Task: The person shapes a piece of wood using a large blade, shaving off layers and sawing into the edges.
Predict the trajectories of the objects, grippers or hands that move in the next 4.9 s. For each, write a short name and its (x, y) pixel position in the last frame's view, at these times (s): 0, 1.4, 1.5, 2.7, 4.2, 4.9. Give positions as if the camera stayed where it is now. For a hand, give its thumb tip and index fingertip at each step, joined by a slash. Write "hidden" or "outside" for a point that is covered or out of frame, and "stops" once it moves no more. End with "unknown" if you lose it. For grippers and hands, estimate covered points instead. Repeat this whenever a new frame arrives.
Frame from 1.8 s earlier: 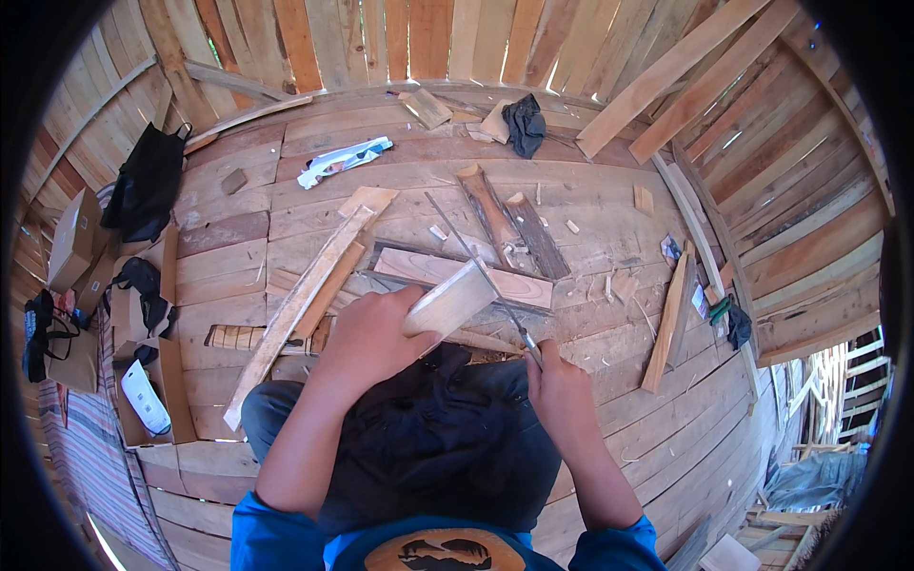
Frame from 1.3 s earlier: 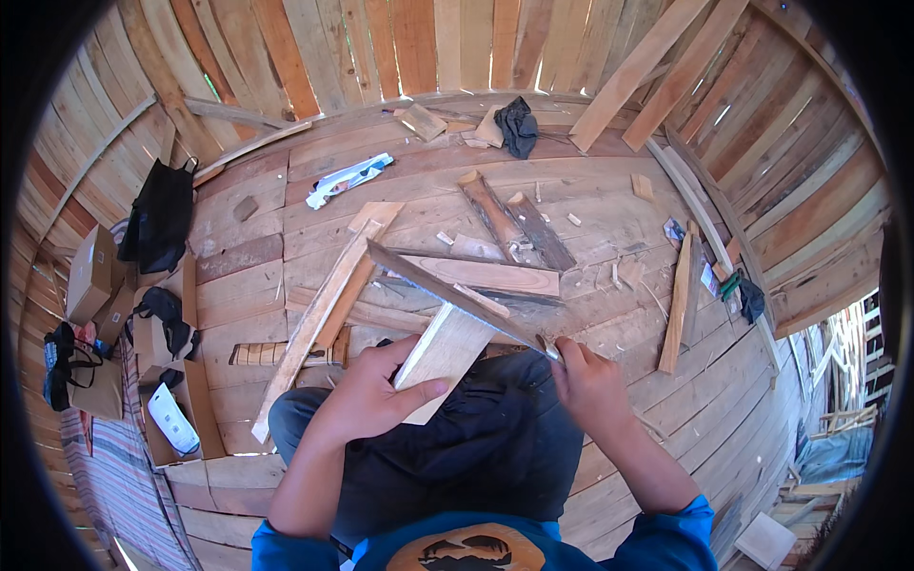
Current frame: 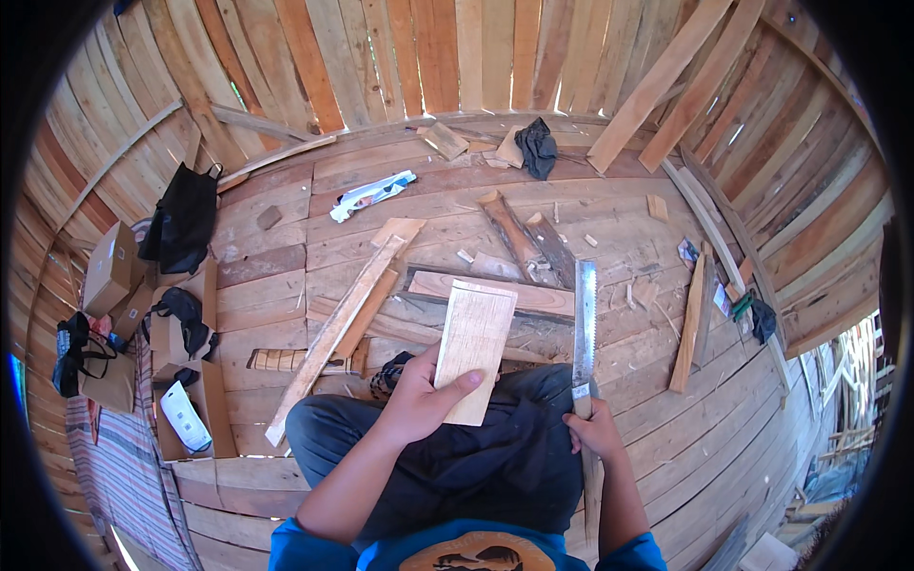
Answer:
long-bladed hand saw: (584, 364) (549, 301) (549, 302) (549, 307) (546, 293) (546, 291)
short pale wood block: (473, 351) (493, 308) (493, 308) (495, 307) (490, 295) (497, 297)
left hand: (481, 375)/(479, 347) (516, 297)/(493, 272) stops
right hand: (563, 417)/(570, 420) (563, 341)/(568, 332) (563, 342)/(567, 332) (565, 341)/(569, 333) (564, 324)/(568, 323) (560, 323)/(563, 319)

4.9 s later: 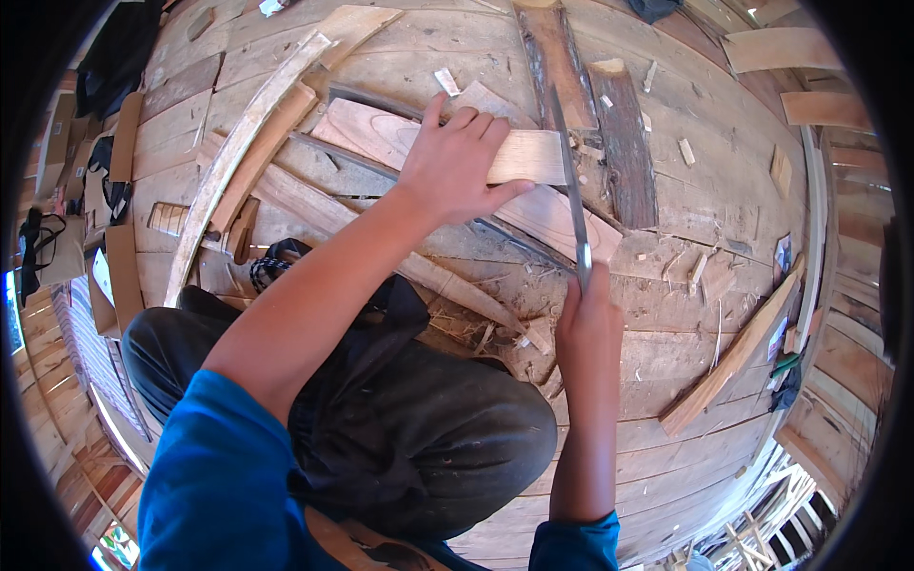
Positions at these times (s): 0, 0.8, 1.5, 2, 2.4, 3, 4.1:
long-bladed hand saw: (576, 207) (575, 212) (566, 161) (575, 204) (575, 203) (578, 172) (574, 175)
short pale wood block: (507, 156) (512, 163) (505, 145) (508, 159) (517, 173) (513, 145) (506, 137)
right hand: (571, 279)/(581, 271) (571, 284)/(581, 272) (573, 249)/(582, 242) (578, 273)/(584, 265) (572, 269)/(581, 264) (583, 268)/(592, 255) (582, 260)/(586, 256)

